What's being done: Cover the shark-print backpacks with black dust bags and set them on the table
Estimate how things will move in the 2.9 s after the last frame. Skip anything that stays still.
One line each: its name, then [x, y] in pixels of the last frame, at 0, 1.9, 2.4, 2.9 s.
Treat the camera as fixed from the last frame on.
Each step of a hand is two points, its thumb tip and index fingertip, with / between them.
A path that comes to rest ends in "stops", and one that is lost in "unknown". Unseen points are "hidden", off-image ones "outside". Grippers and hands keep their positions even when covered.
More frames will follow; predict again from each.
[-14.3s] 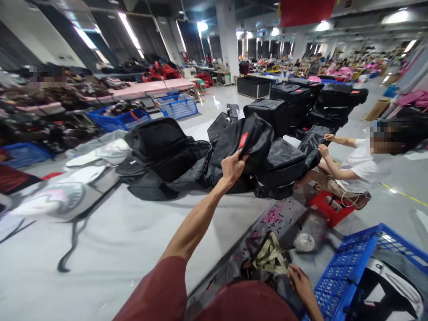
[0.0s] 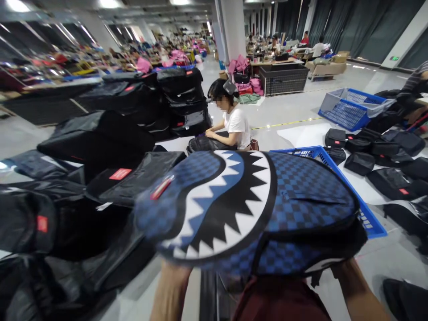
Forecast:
white backpack with black lining and red label: [134, 180] [134, 180] [159, 183] [151, 206]

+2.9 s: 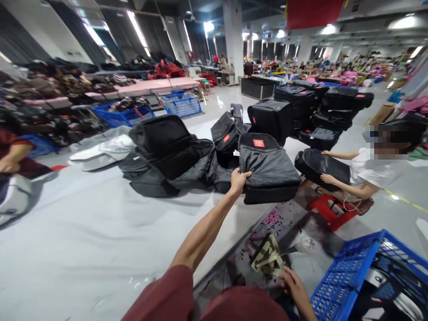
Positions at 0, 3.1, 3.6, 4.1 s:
white backpack with black lining and red label: [267, 169] [219, 227] [226, 221] [243, 221]
right hand: [285, 275]/[282, 271] [237, 217]/[236, 200] [232, 224]/[224, 207] [245, 213]/[244, 206]

